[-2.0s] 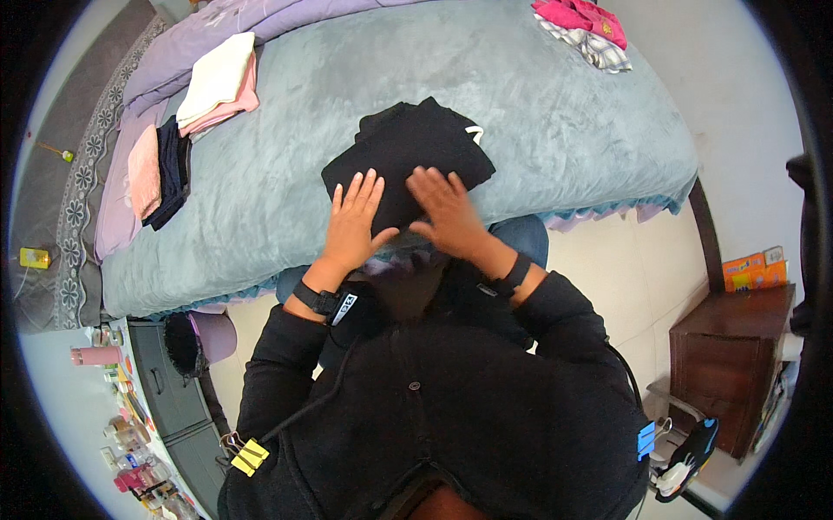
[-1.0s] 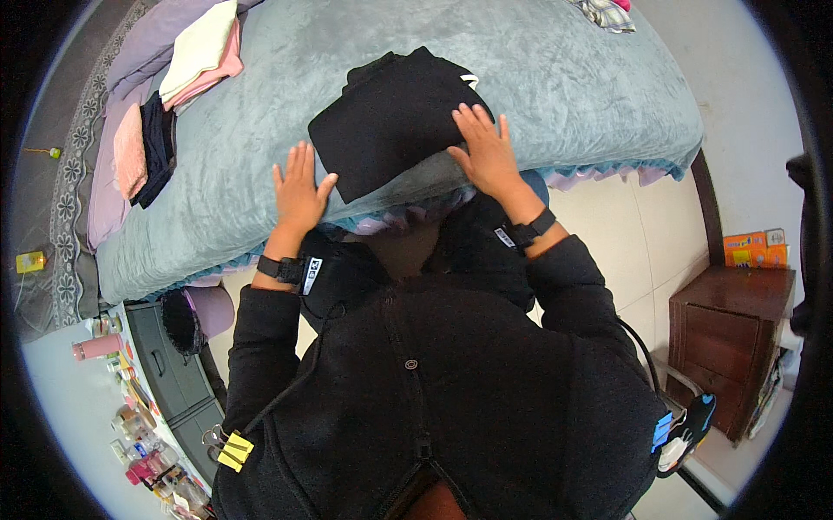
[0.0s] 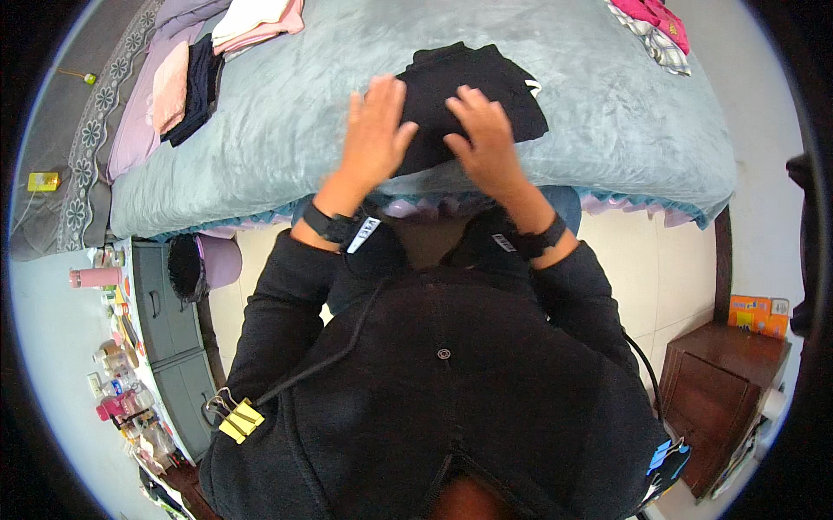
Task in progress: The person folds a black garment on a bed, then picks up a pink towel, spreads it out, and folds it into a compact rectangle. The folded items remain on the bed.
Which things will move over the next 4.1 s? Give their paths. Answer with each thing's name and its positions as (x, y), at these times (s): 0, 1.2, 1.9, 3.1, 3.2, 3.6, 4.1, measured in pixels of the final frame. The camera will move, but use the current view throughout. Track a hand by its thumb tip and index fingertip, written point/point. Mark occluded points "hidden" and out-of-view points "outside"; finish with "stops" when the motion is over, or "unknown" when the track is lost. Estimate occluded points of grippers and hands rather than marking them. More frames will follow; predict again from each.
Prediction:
left hand: (407, 131)/(397, 90) (373, 116)/(347, 93) (382, 113)/(356, 90) (428, 172)/(429, 119) (419, 174)/(412, 120) (395, 169)/(392, 126) (395, 202)/(403, 160)
right hand: (450, 141)/(457, 103) (499, 93)/(519, 68) (492, 83)/(506, 58) (468, 169)/(480, 126) (497, 163)/(512, 123) (466, 182)/(478, 136) (509, 161)/(524, 125)

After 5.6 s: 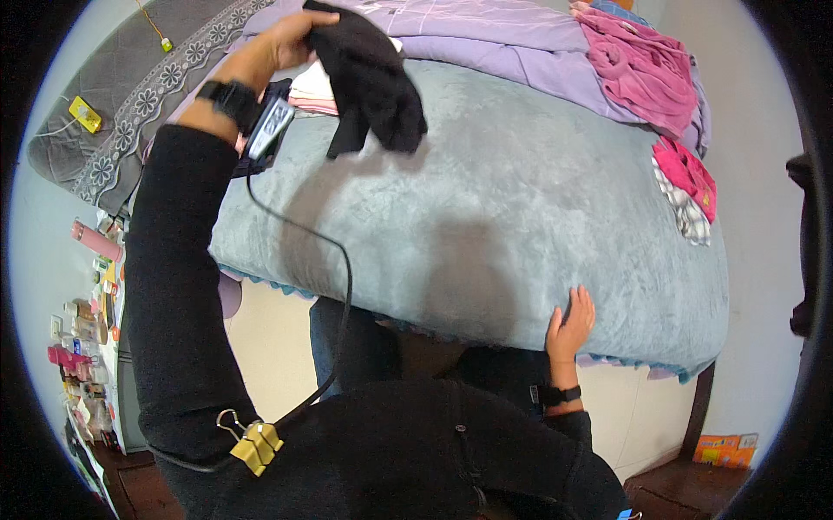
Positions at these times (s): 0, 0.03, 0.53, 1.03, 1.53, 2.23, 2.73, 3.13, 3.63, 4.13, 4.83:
black garment: (367, 78) (369, 67) (339, 66) (340, 62) (353, 31) (365, 17) (348, 55) (364, 59) stops
pink floral towel: (686, 175) (686, 175) (686, 175) (686, 175) (686, 175) (686, 175) (686, 175) (686, 175) (686, 175) (684, 175) (642, 142)
left hand: (335, 18)/(342, 25) (330, 5)/(336, 12) (320, 75)/(313, 77) (326, 88)/(326, 92) (348, 28)/(338, 23) outside (334, 72)/(339, 78) (365, 100)/(348, 89) (447, 268)/(478, 223) (468, 298)/(492, 254) (492, 290)/(507, 248)
right hand: (559, 308)/(575, 289) (559, 310)/(576, 290) (565, 324)/(581, 306) (565, 321)/(581, 303) (563, 323)/(578, 304) (561, 319)/(576, 299) (563, 323)/(578, 304) (559, 324)/(573, 303) (599, 269)/(608, 251) (677, 188)/(689, 187) (656, 167)/(653, 150)

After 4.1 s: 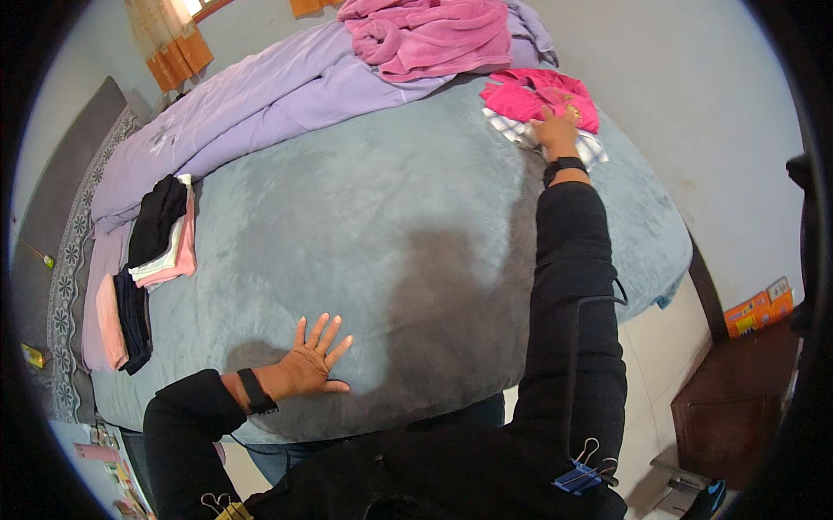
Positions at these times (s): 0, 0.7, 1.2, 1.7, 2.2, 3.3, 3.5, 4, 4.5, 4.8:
pink floral towel: (539, 99) (415, 124) (288, 406) (320, 374) (346, 365) (243, 360) (226, 385) (175, 359) (139, 365) (142, 371)
left hand: (345, 392)/(345, 338) (359, 376)/(356, 324) (242, 392)/(277, 388) (268, 399)/(259, 372) (292, 345)/(292, 342) (77, 288)/(89, 279) (62, 296)/(74, 286) unknown
right hand: (534, 121)/(549, 109) (429, 154)/(420, 131) (296, 489)/(285, 482) (262, 347)/(248, 332) (331, 387)/(316, 357) (376, 334)/(369, 312) (331, 439)/(310, 427) (322, 378)/(300, 359) (322, 365)/(321, 351) (581, 132)/(570, 107)

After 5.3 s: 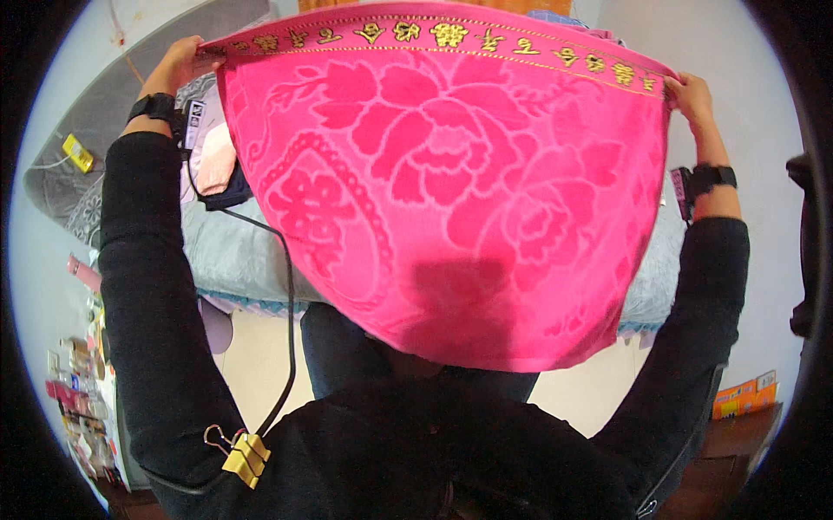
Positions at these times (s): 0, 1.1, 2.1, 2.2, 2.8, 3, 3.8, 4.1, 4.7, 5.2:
pink floral towel: (442, 182) (445, 215) (441, 235) (441, 235) (441, 235) (441, 235) (464, 235) (450, 226) (414, 205) (414, 205)
left hand: (200, 39)/(214, 44) (281, 252)/(288, 261) (319, 267)/(308, 251) (399, 276)/(392, 246) (338, 257)/(317, 235) (433, 257)/(426, 225) (331, 230)/(313, 213) (323, 201)/(314, 203) (296, 136)/(300, 144) (283, 160)/(283, 162)
right hand: (660, 74)/(667, 81) (611, 281)/(611, 278) (570, 299)/(577, 277) (483, 299)/(492, 269) (588, 284)/(608, 267) (510, 269)/(522, 240) (588, 260)/(609, 248) (590, 228)/(600, 207) (569, 188)/(563, 167) (535, 152)/(522, 125)

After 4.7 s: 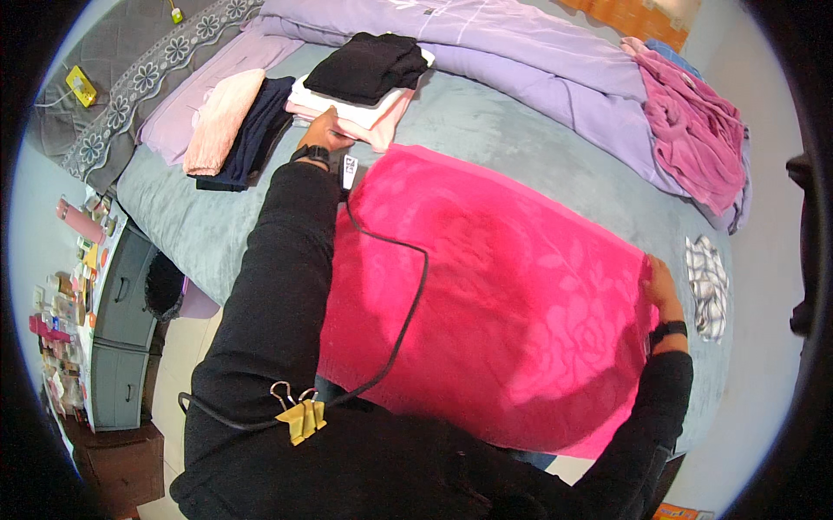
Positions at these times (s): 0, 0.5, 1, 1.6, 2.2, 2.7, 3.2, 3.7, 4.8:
black garment: (367, 68) (367, 68) (367, 68) (367, 68) (367, 68) (367, 68) (374, 64) (334, 66) (320, 58)
pink floral towel: (482, 286) (482, 286) (482, 286) (482, 286) (482, 286) (482, 286) (482, 286) (482, 286) (508, 306)
peach and navy clothes stack: (236, 126) (236, 126) (236, 126) (245, 126) (207, 142) (198, 141) stops
white and pink clothes stack: (358, 110) (358, 110) (358, 110) (358, 110) (358, 110) (358, 110) (365, 109) (324, 97) (316, 96)
left hand: (337, 103)/(342, 113) (314, 130)/(315, 131) (211, 179)/(226, 196) (215, 133)/(236, 137) (177, 150)/(188, 150) (254, 87)/(259, 96) (331, 77)/(337, 82) (287, 85)/(289, 89) (394, 157)/(387, 161)
right hand: (644, 281)/(648, 254) (635, 239)/(637, 201) (331, 227)/(350, 186) (258, 107)/(278, 117) (219, 153)/(239, 136) (408, 50)/(448, 67) (391, 67)/(396, 73) (356, 68)/(371, 75) (652, 276)/(664, 255)

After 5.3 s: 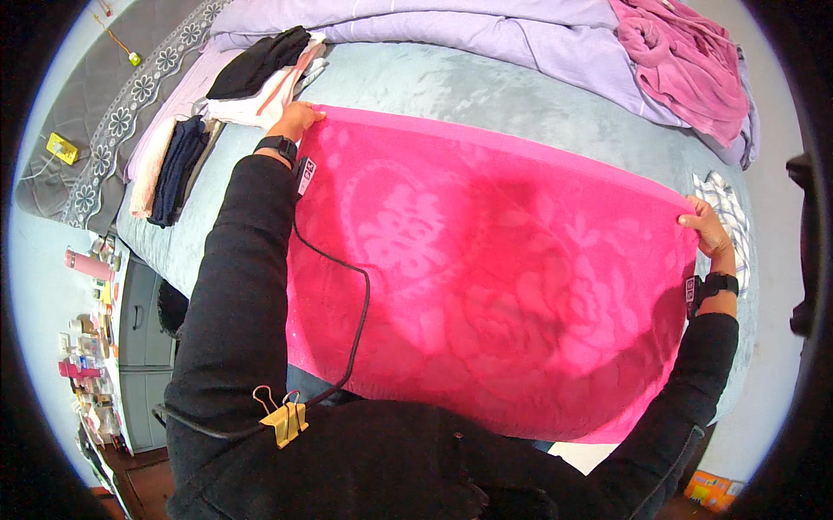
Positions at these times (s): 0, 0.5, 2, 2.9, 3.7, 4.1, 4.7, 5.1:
left hand: (326, 116)/(321, 117) (322, 149)/(310, 155) (323, 290)/(305, 253) (333, 230)/(313, 190) (342, 215)/(324, 179) (484, 239)/(497, 199) (415, 171)/(409, 133) (376, 149)/(352, 120)
right hand: (678, 220)/(679, 212) (679, 251)/(696, 237) (603, 386)/(639, 368) (615, 326)/(647, 301) (614, 285)/(640, 259) (506, 250)/(519, 209) (561, 216)/(576, 179) (629, 218)/(653, 204)

